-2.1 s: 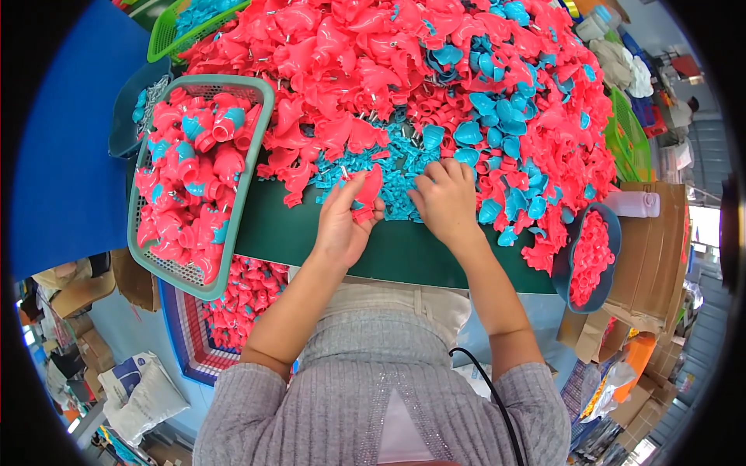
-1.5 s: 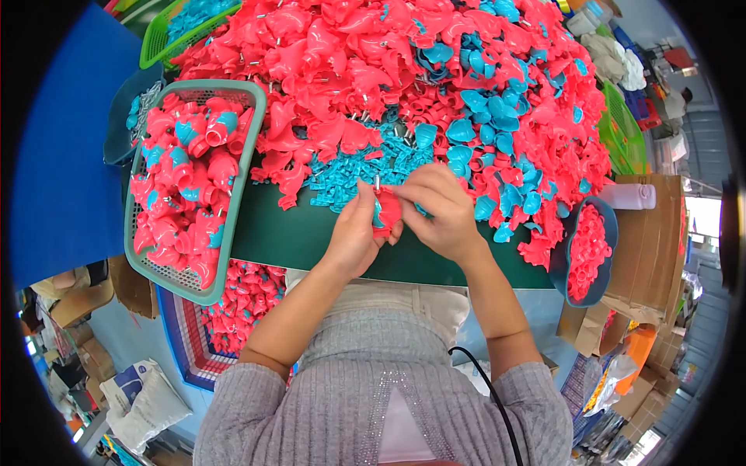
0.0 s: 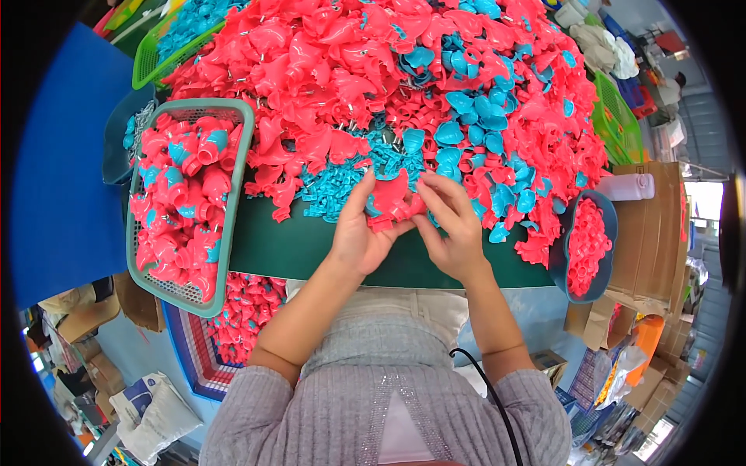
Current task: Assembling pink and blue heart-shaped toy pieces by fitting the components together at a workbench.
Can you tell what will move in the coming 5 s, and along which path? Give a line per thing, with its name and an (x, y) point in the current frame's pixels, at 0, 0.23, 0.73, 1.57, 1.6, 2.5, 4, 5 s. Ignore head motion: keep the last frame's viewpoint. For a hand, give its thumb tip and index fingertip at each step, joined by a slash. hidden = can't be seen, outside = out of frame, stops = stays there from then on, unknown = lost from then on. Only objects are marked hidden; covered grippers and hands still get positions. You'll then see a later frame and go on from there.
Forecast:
pink toy half with blue wing: (386, 198) (389, 204) (388, 224) (395, 234) (401, 236) (310, 186) (359, 161) (148, 221)
pink toy half shell: (411, 203) (410, 210) (403, 223) (409, 231) (415, 233) (314, 181) (361, 155) (150, 217)
pink ring collar: hidden hidden hidden hidden hidden hidden (387, 177) (157, 248)
small metal pin: (360, 187) (368, 188) (389, 189) (395, 208) (402, 213) hidden hidden hidden
left hand: (362, 173)/(395, 173) (363, 180)/(400, 175) (346, 184)/(405, 192) (422, 242)/(413, 212) (427, 247)/(415, 211) (294, 184)/(311, 174) (326, 158)/(359, 144) (168, 212)/(139, 206)
right hand: (412, 222)/(416, 189) (399, 229)/(422, 182) (397, 263)/(406, 202) (409, 271)/(409, 218) (413, 271)/(417, 214) (398, 136)/(408, 127) (393, 193)/(394, 163) (371, 175)/(369, 160)

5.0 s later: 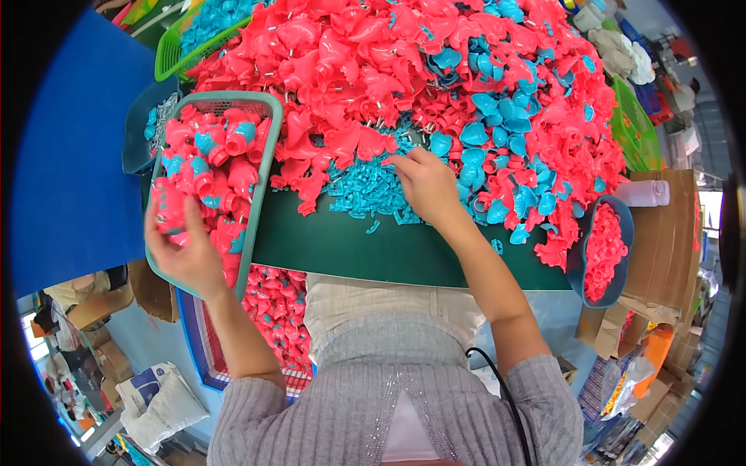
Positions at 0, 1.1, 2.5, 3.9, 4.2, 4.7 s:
pink toy half with blue wing: (170, 210) (143, 200) hidden hidden hidden hidden
pink toy half shell: (173, 206) (146, 197) hidden hidden hidden hidden
pink toy body half: hidden hidden hidden (367, 191) (366, 207) (404, 243)
left hand: (191, 202)/(162, 195) (148, 191)/(131, 185) outside (365, 182)/(364, 178) (371, 201)/(362, 191) (405, 237)/(410, 232)
right hand: (397, 172)/(395, 157) (633, 135)/(636, 121) (387, 141)/(383, 119) (423, 184)/(427, 172) (401, 182)/(407, 170) (412, 179)/(405, 173)

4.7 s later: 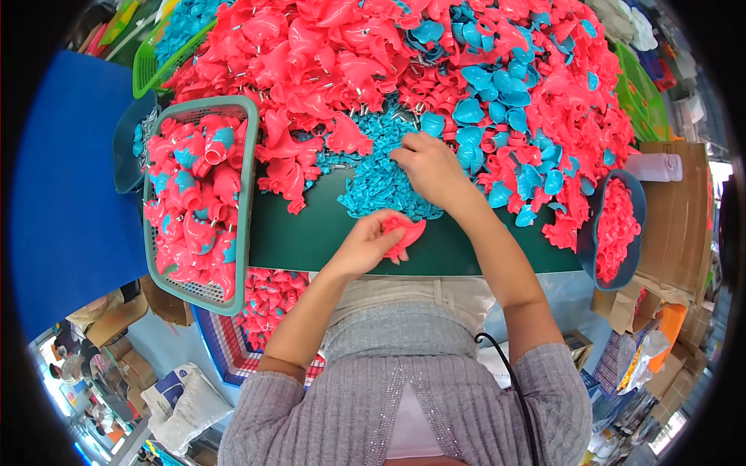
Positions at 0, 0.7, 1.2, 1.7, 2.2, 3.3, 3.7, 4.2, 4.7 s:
pink toy body half: (402, 234) (403, 208) (399, 208) (403, 197) (410, 213) (421, 187) (430, 183) stops
blue ribbed wing piece: hidden hidden hidden hidden hidden (439, 187) (421, 187) stops
left hand: (402, 227)/(408, 222) (403, 203)/(408, 195) (401, 202)/(406, 194) (406, 188)/(413, 185) (420, 200)/(425, 195) (385, 159)/(426, 156) (383, 162)/(428, 155) (390, 164)/(435, 156) (390, 165)/(435, 157)
right hand: (406, 165)/(397, 159) (399, 164)/(399, 155) (398, 151)/(400, 149) (423, 178)/(422, 168) (428, 203)/(426, 195) (441, 207)/(443, 201) stops

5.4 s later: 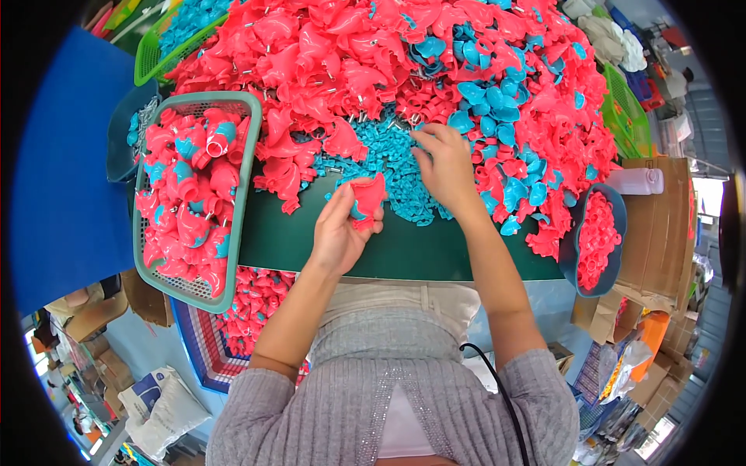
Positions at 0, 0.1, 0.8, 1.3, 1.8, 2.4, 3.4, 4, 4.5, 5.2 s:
pink toy body half: (368, 198) (366, 200) (388, 224) (385, 229) (370, 221) (385, 227) (418, 235) (418, 237) (385, 215) (386, 216)
blue ribbed wing piece: (356, 211) (354, 212) (378, 228) (376, 233) (355, 228) (371, 233) (402, 228) (400, 225) (368, 217) (369, 219)
pink toy half shell: hidden hidden hidden hidden hidden hidden hidden hidden (531, 121) (545, 131)
small metal pin: hidden hidden hidden hidden hidden hidden (411, 206) (406, 205) (370, 188) (371, 193)
left hand: (343, 187)/(369, 180) (340, 189)/(367, 181) (369, 199)/(394, 199) (367, 206)/(393, 205) (343, 202)/(376, 202) (362, 208)/(388, 209) (395, 204)/(421, 217) (402, 219)/(413, 209) (354, 191)/(389, 196) (350, 190)/(384, 196)
right hand: (412, 156)/(415, 144) (409, 150)/(414, 139) (398, 206)/(399, 196) (400, 216)/(396, 206) (411, 128)/(404, 121) (392, 125)/(397, 121) (419, 209)/(419, 202) (412, 210)/(406, 199) (510, 126)/(518, 120) (538, 132)/(545, 126)

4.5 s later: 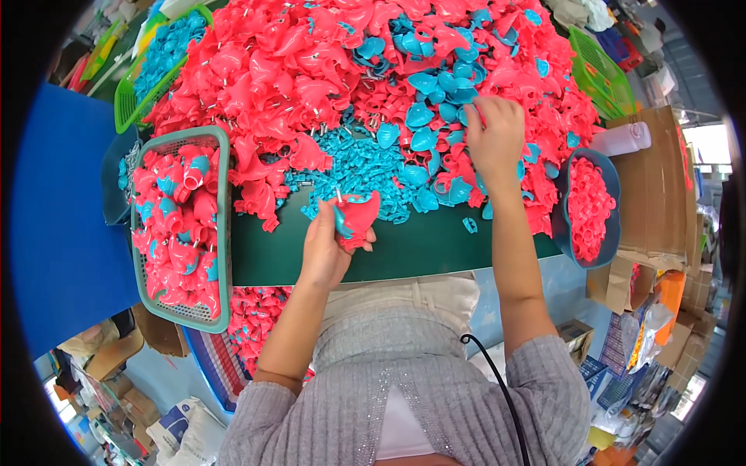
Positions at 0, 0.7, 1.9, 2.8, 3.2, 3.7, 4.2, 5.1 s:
pink toy body half: (357, 218) (358, 219) (379, 199) (383, 201) (392, 214) (389, 202) (385, 205) (363, 212)
blue ribbed wing piece: (340, 223) (344, 224) (368, 207) (366, 212) (367, 220) (369, 203) (363, 209) (348, 218)
pink toy half shell: (492, 98) (512, 106) (388, 196) (390, 196) (400, 212) (398, 199) (393, 201) (370, 208)
small metal pin: (338, 195) (341, 199) (365, 172) (367, 188) (375, 197) (372, 179) (365, 186) (346, 197)
left hand: (322, 200)/(359, 199) (320, 200)/(355, 200) (336, 176)/(378, 168) (394, 208)/(377, 179) (399, 225)/(383, 188) (380, 210)/(380, 172) (374, 218)/(370, 175) (366, 211)/(361, 189)
right hand: (471, 108)/(477, 99) (505, 108)/(512, 101) (388, 219)/(384, 173) (387, 232)/(385, 173) (414, 195)/(397, 180) (390, 234)/(390, 172) (390, 238)/(381, 176) (382, 191)/(373, 175)

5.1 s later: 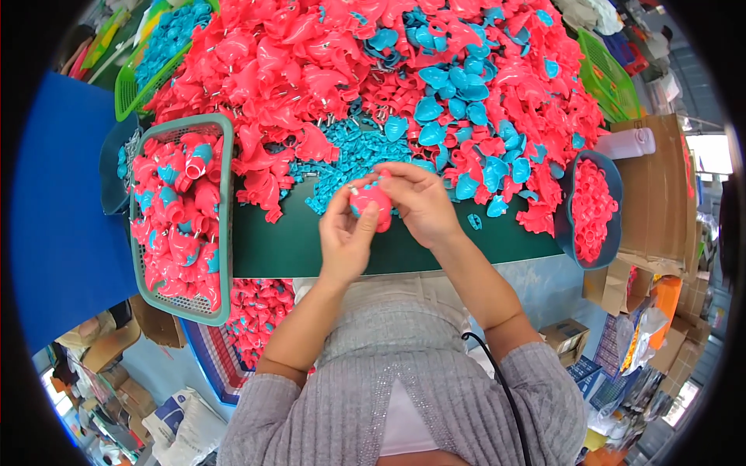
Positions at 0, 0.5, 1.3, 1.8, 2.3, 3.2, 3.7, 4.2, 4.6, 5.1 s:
gray-green mesh basket of toys: (181, 217) (181, 217) (181, 217) (181, 217) (181, 217) (181, 217) (181, 217) (189, 230) (181, 341) (253, 376)
pink toy body half: (368, 205) (346, 166) (351, 151) (349, 162) (314, 187) (135, 235) (153, 272) (154, 277) hidden hidden
blue ribbed wing piece: (354, 211) (342, 182) (352, 175) (350, 185) hidden hidden hidden hidden hidden hidden
pink toy half shell: (377, 202) (348, 159) (353, 144) (350, 154) (317, 181) (136, 230) (154, 268) (154, 273) hidden hidden
pink ring collar: hidden hidden (388, 166) (373, 180) (334, 203) hidden hidden hidden hidden hidden
pink toy half shell: hidden hidden hidden hidden hidden (385, 41) (414, 149) (418, 157) (421, 156) (425, 162)
small metal pin: (353, 190) hidden hidden hidden (279, 198) (116, 242) hidden hidden hidden hidden
left hand: (373, 205)/(368, 182) (313, 164)/(340, 154) (319, 157)/(343, 145) (322, 170)/(343, 160) (304, 201)/(295, 185) (123, 245)/(120, 243) (137, 277)/(120, 280) (186, 306)/(179, 289) (203, 401)/(198, 385) (253, 405)/(253, 401)
right hand: (390, 184)/(381, 168) (456, 132)/(461, 125) (391, 180)/(399, 149) (379, 197)/(385, 173) (339, 215)/(337, 182) (410, 48)/(402, 50) (443, 153)/(433, 152) (447, 163)/(437, 161) (449, 161)/(438, 164) (453, 168)/(443, 167)

